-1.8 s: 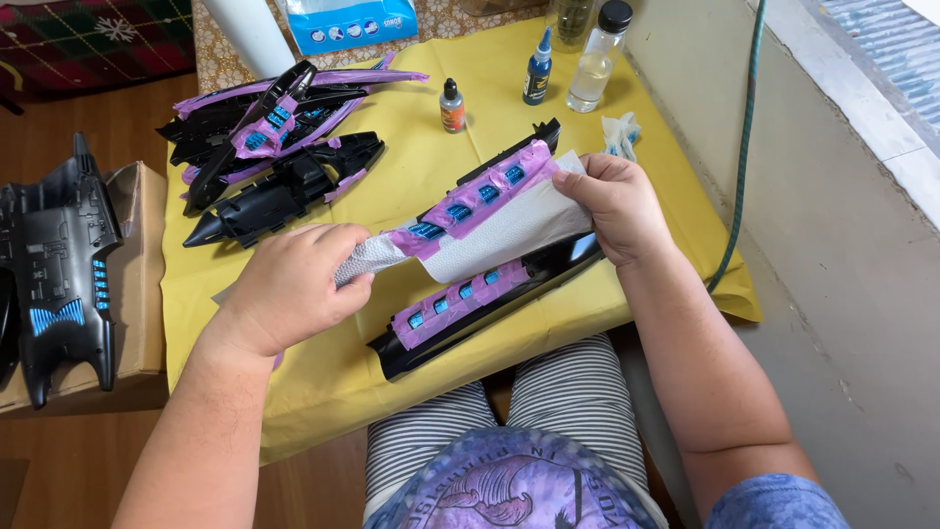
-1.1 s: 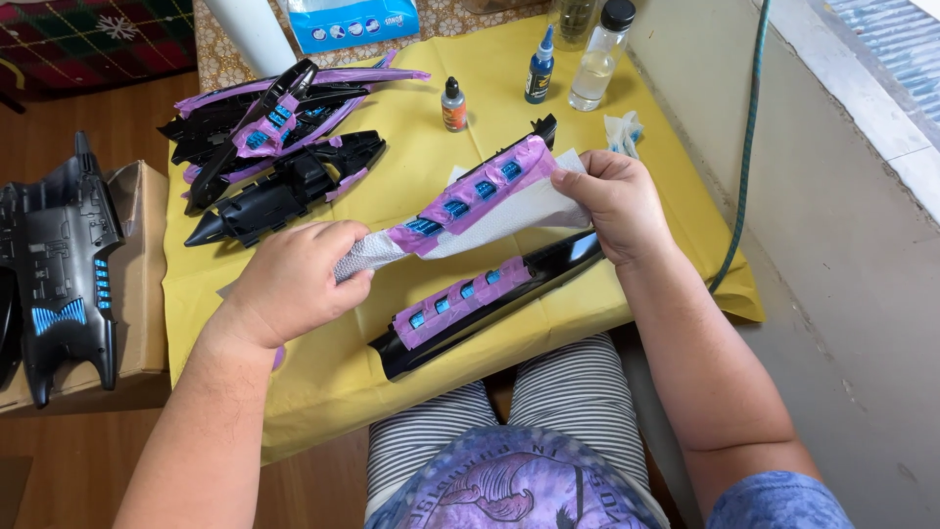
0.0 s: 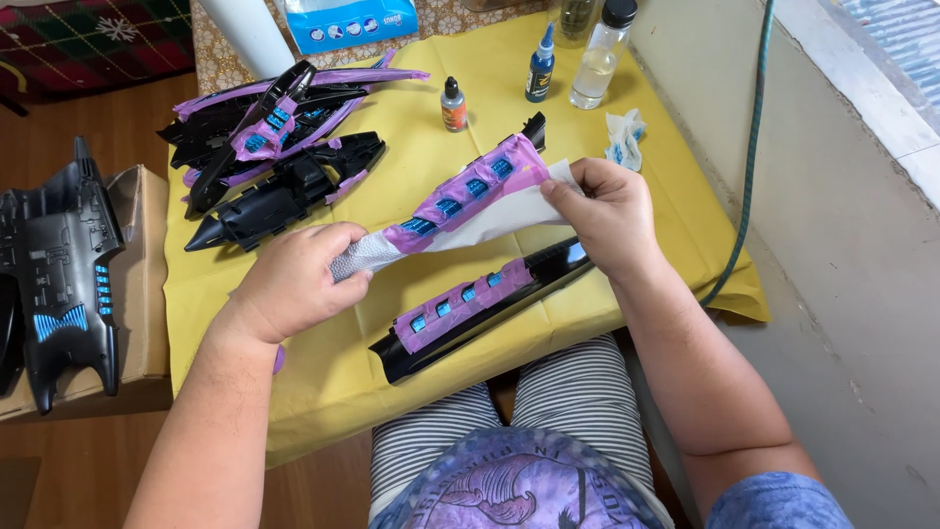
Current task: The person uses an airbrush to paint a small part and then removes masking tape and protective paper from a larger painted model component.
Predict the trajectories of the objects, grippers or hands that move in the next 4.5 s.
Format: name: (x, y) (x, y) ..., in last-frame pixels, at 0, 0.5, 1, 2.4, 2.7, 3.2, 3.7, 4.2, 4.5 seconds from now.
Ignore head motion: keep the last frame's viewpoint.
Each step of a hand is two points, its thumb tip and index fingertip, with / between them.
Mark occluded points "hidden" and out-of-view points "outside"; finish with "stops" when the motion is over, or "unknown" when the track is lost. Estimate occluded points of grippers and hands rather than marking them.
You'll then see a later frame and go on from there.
long black model part with purple tape and paper-wrapped end: (410, 232) (409, 231) (404, 223) (421, 227) (425, 230) (430, 240) (427, 246) (427, 248) (425, 241)
white paper towel with purple tape strips: (507, 213) (503, 213) (497, 200) (525, 178) (520, 180) (543, 179) (535, 188) (527, 197) (536, 177)
left hand: (371, 277)/(360, 246) (370, 274)/(360, 242) (367, 273)/(354, 238) (373, 275)/(365, 238) (377, 279)/(368, 243) (383, 293)/(376, 256) (386, 302)/(375, 269) stops
right hand: (554, 187)/(555, 193) (547, 189)/(552, 199) (544, 190)/(551, 205) (518, 185)/(551, 151) (516, 193)/(534, 175) (527, 188)/(542, 186) (529, 194)/(538, 193) (530, 200)/(537, 206) (522, 219)/(540, 206)

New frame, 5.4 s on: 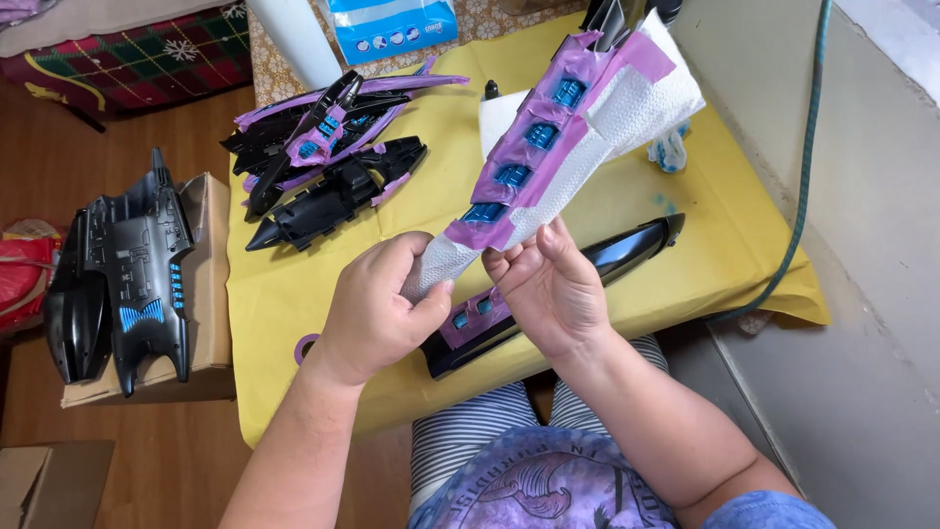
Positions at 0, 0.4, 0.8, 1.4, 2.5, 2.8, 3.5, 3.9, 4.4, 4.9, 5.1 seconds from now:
long black model part with purple tape and paper-wrapped end: (480, 222) (478, 227) (485, 227) (480, 221) (415, 208) (410, 202) (429, 224) (413, 221) (418, 215) (454, 218) (452, 217)
white paper towel with purple tape strips: (605, 129) (620, 123) (614, 121) (609, 126) (567, 139) (568, 122) (614, 144) (625, 70) (618, 126) (643, 162) (649, 197)
left hand: (447, 282)/(435, 249) (449, 272)/(431, 246) (453, 270)/(435, 245) (452, 263)/(432, 244) (404, 246)/(382, 228) (399, 253)/(376, 228) (398, 261)/(377, 253) (384, 263)/(365, 236) (390, 263)/(371, 232) (410, 255)/(404, 248) (409, 252)/(408, 241)
right hand: (540, 229)/(532, 205) (534, 255)/(532, 233) (531, 244)/(521, 203) (512, 237)/(524, 192) (565, 276)/(555, 250) (570, 282)/(560, 212) (675, 91)/outside (644, 111)/(651, 110) (657, 142)/(667, 145) (722, 161)/(726, 155) (747, 181)/(752, 167)

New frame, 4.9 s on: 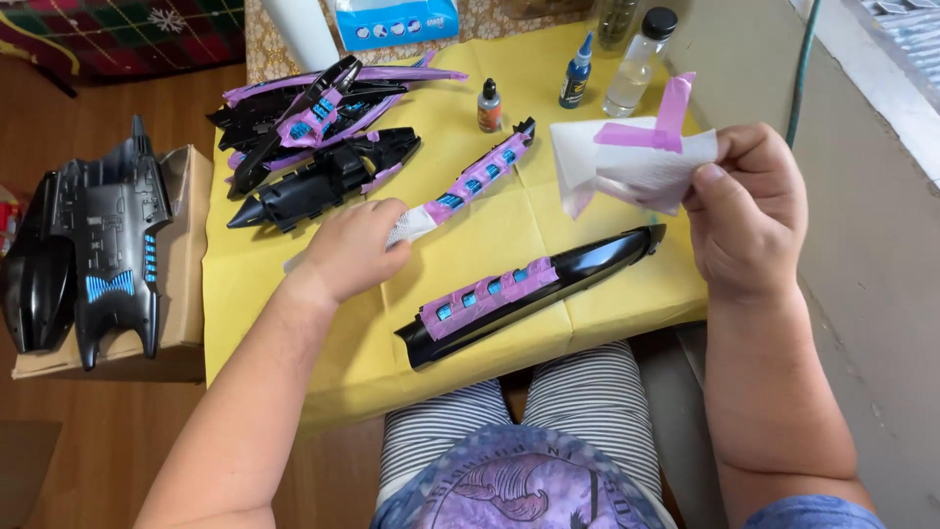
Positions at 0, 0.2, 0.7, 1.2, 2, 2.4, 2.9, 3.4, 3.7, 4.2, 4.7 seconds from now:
white paper towel with purple tape strips: (632, 165) (634, 199) (665, 232) (676, 262) (595, 361) (579, 372) (593, 400) (578, 420) (526, 428) (509, 382) (524, 401)
left hand: (396, 242)/(390, 234) (395, 239)/(394, 228) (396, 241)/(405, 216) (411, 249)/(411, 213) (498, 395)/(497, 359) (483, 386)/(478, 370) (481, 414)/(487, 369) (502, 442)/(480, 322) (466, 443)/(427, 399) (455, 401)/(415, 379) (442, 400)/(444, 398)
right hand: (705, 169)/(709, 164) (728, 189)/(732, 177) (795, 205)/(803, 192) (806, 238)/(817, 227) (693, 386)/(700, 380) (688, 403)/(691, 386) (677, 404)/(669, 395) (659, 399)/(653, 389) (612, 385)/(612, 381) (574, 346)/(579, 328) (571, 337)/(574, 329)

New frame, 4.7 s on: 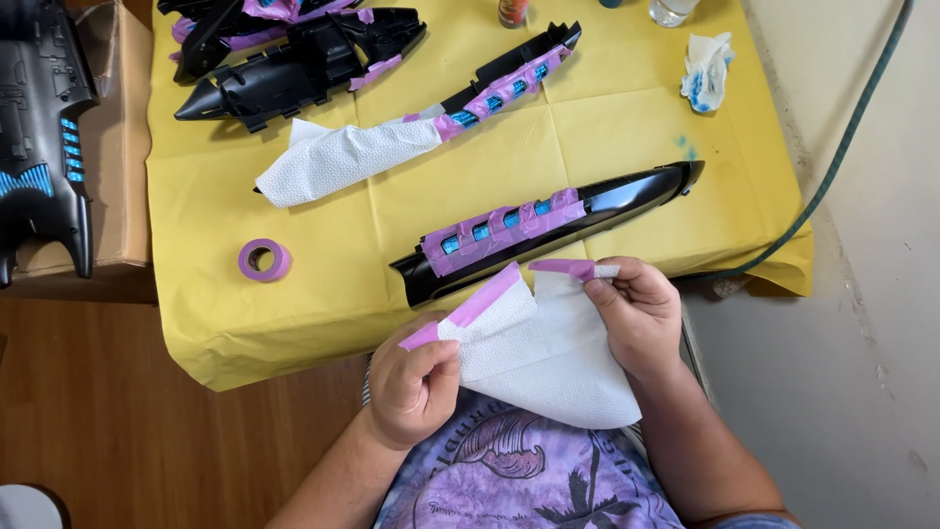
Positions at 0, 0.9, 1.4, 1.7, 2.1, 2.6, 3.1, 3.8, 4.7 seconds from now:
white paper towel with purple tape strips: (536, 350) (541, 297) (539, 291) (536, 290) (533, 294) (533, 300) (526, 304) stops
left hand: (445, 345)/(450, 344) (465, 295)/(471, 270) (464, 289)/(468, 263) (465, 288)/(471, 262) (467, 290)/(469, 263) (472, 291)/(471, 263) (466, 297)/(465, 268) stops
right hand: (590, 282)/(594, 274) (595, 214)/(594, 212) (602, 218)/(597, 220) (590, 220)/(587, 220) (589, 217)/(589, 227) (583, 213)/(588, 228) (572, 213)/(589, 239) (574, 209)/(567, 211) (523, 220)/(560, 202)

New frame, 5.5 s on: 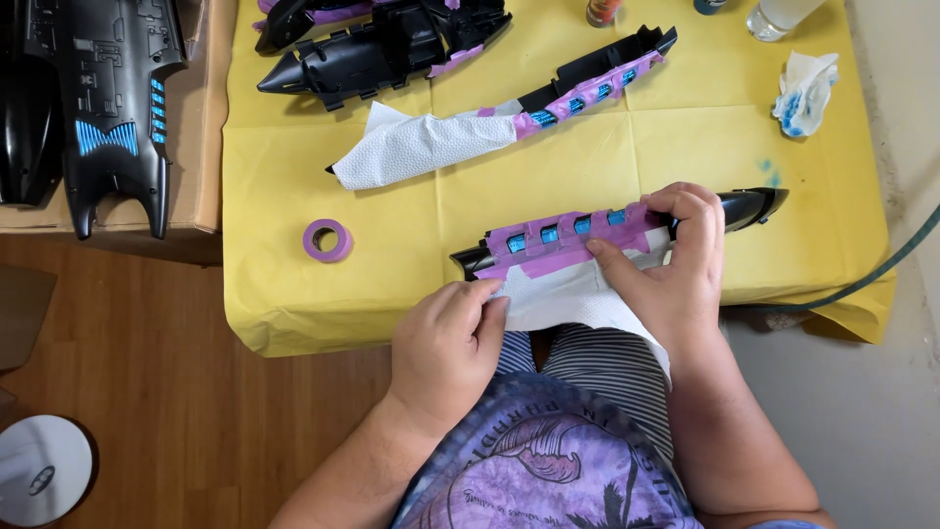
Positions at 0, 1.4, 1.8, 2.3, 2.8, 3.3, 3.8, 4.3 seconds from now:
white paper towel with purple tape strips: (566, 297) (570, 279) (577, 282) (603, 311) (584, 308) (587, 313) (604, 309) (597, 324)
left hand: (502, 297)/(500, 284) (480, 286)/(481, 257) (548, 242)/(561, 206) (610, 291)/(625, 206) (559, 254)/(588, 205) (554, 262)/(596, 226) (596, 273)/(620, 235) (609, 271)/(642, 249)
right hand: (591, 241)/(654, 206) (590, 243)/(658, 208) (589, 245)/(660, 201) (588, 252)/(693, 183) (566, 246)/(677, 176) (608, 231)/(700, 179) (639, 229)/(683, 179) (641, 237)/(649, 211)

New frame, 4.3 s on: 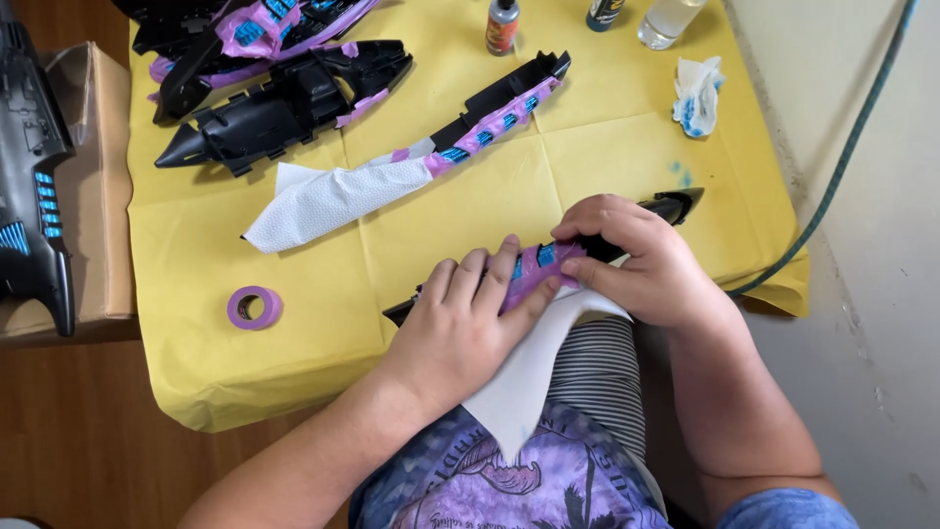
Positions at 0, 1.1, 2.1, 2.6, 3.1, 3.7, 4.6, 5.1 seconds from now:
white paper towel with purple tape strips: (529, 356) (556, 361) (558, 335) (512, 352) (552, 342) (611, 211) (640, 266) (555, 263)
long glossy black model part with purple tape and blue vents: (554, 260) (557, 265) (552, 255) (542, 256) (573, 260) (656, 264) (683, 289) (669, 266)
left hand: (531, 304)/(558, 278) (531, 306)/(571, 279) (518, 290)/(562, 266) (481, 322)/(483, 244) (490, 314)/(489, 248) (504, 292)/(527, 229) (527, 308)/(568, 285) (505, 319)/(489, 278)
right hand: (560, 262)/(563, 237) (564, 254)/(583, 224) (589, 245)/(577, 222) (594, 368)/(561, 321) (600, 439)/(549, 359) (643, 283)/(641, 205) (738, 288)/(695, 173) (713, 254)/(673, 185)

